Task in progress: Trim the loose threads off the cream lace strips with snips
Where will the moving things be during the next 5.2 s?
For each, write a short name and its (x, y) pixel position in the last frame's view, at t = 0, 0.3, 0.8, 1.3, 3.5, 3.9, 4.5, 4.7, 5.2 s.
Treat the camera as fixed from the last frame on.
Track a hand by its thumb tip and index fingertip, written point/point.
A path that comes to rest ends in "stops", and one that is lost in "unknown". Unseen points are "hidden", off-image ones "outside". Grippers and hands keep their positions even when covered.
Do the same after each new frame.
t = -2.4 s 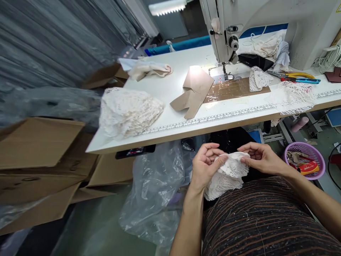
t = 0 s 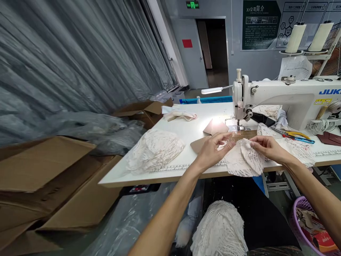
cream lace panel: (244, 158) (250, 193) (229, 217) (234, 216) hidden hidden hidden hidden hidden
small cream lace piece: (265, 132) (265, 132) (265, 132) (265, 132) (265, 132) (252, 138) (234, 153) (239, 158) (249, 191)
fringed cream lace piece: (298, 153) (298, 153) (298, 153) (298, 153) (298, 153) (298, 153) (298, 153) (299, 155) (306, 151)
left hand: (236, 142)/(234, 134) (247, 191)/(244, 161) (232, 214)/(228, 188) (229, 208)/(225, 186) (274, 167)/(280, 147) (255, 148)/(252, 145) (246, 144)/(238, 145) (248, 149)/(238, 150) (254, 185)/(249, 180)
right hand: (248, 143)/(247, 146) (247, 186)/(242, 190) (237, 210)/(228, 210) (234, 206)/(229, 209) unknown

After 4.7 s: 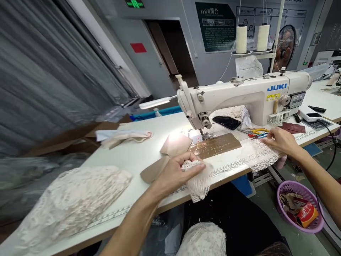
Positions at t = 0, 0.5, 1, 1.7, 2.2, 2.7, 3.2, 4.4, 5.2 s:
small cream lace piece: (198, 178) (211, 217) outside outside outside outside outside outside outside
fringed cream lace piece: (262, 154) (256, 156) (199, 236) outside outside hidden hidden hidden hidden
left hand: (206, 165)/(197, 169) (214, 209)/(212, 201) (204, 249)/(206, 252) outside outside (194, 249)/(192, 249) (191, 252)/outside (195, 255)/(195, 255) outside/(187, 238)
right hand: (261, 138)/(266, 138) (249, 135)/(254, 139) (212, 203)/(205, 212) outside (201, 251)/(198, 255) (204, 252)/outside (208, 247)/(197, 254) (199, 251)/(207, 248) (202, 251)/(206, 241)

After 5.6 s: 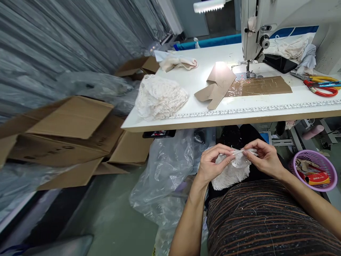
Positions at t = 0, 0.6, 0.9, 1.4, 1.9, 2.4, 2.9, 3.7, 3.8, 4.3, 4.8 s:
stack of cream lace pieces: (230, 176) (230, 176) (230, 176) (230, 176) (230, 176) (230, 176) (224, 169) (221, 173) (221, 173) (221, 173) (224, 168)
small cream lace piece: (238, 159) (236, 158) (235, 157) (238, 157) (239, 154) (241, 154) (241, 154) (238, 149) (238, 148) (236, 162) (268, 153)
left hand: (235, 156)/(234, 157) (230, 154)/(228, 149) (228, 152)/(224, 145) (231, 154)/(224, 141) (231, 152)/(225, 139) (220, 143)/(218, 137) (221, 164)/(223, 147) (232, 151)/(227, 155) (229, 151)/(223, 151) (211, 149)/(209, 148) (218, 163)/(219, 163)
right hand: (243, 152)/(243, 151) (247, 153)/(243, 142) (245, 156)/(242, 139) (248, 153)/(245, 142) (247, 147)/(244, 141) (237, 149)/(235, 147) (241, 146)/(242, 147) (239, 143)/(237, 142) (243, 138)/(242, 137) (229, 155)/(225, 155) (268, 147)/(267, 144)

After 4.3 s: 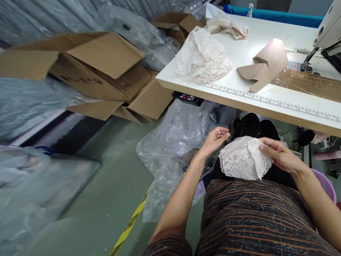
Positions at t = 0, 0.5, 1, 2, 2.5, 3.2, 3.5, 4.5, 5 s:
stack of cream lace pieces: (239, 160) (242, 157) (245, 156) (240, 158) (243, 159) (171, 125) (131, 111) (181, 102) (210, 95)
small cream lace piece: (260, 156) (293, 161) (284, 151) (255, 155) hidden hidden hidden hidden hidden
left hand: (232, 134)/(228, 131) (232, 149)/(232, 149) (230, 156)/(238, 152) (217, 143)/(221, 139) (239, 155)/(233, 150) (166, 115)/(158, 107) (124, 108)/(129, 103) (162, 88)/(161, 85) (197, 83)/(199, 79)
right hand: (257, 148)/(249, 145) (297, 156)/(294, 152) (291, 146)/(289, 144) (255, 148)/(250, 145) (249, 154)/(250, 138) (267, 143)/(264, 142) (264, 145)/(264, 143) (258, 130)/(248, 126) (283, 102)/(262, 100)

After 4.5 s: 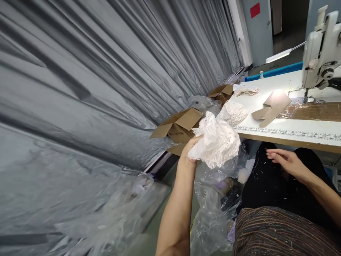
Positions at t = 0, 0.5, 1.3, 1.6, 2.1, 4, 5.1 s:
stack of cream lace pieces: (216, 141) (228, 136) (224, 127) (226, 128) (230, 128) hidden (265, 171)
left hand: (209, 135)/(209, 134) (223, 130)/(225, 127) (222, 129)/(223, 125) (222, 129)/(225, 125) (227, 128)/(229, 124) unknown
right hand: (268, 153)/(264, 151) (265, 133)/(259, 133) (235, 170)/(239, 182) (244, 176)/(241, 176) (244, 162)/(245, 168) (327, 155)/(331, 163) outside

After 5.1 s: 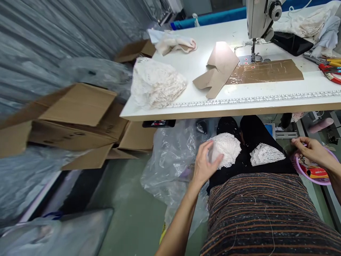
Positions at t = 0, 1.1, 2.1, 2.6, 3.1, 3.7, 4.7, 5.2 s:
thin bunch of cream lace pieces: hidden hidden hidden hidden hidden hidden (229, 137) (239, 126)
left hand: (220, 154)/(214, 142) (215, 143)/(215, 146) (218, 145)/(218, 146) (221, 153)/(222, 157) (230, 159)/(229, 155) (224, 137)/(222, 142) (221, 136)/(222, 136) (227, 161)/(227, 160)
right hand: (285, 140)/(289, 146) (220, 148)/(222, 147) (220, 144)/(228, 146) (220, 141)/(230, 144) (223, 136)/(226, 139) (224, 144)/(230, 144) (223, 142)/(228, 141) (240, 116)/(242, 116)

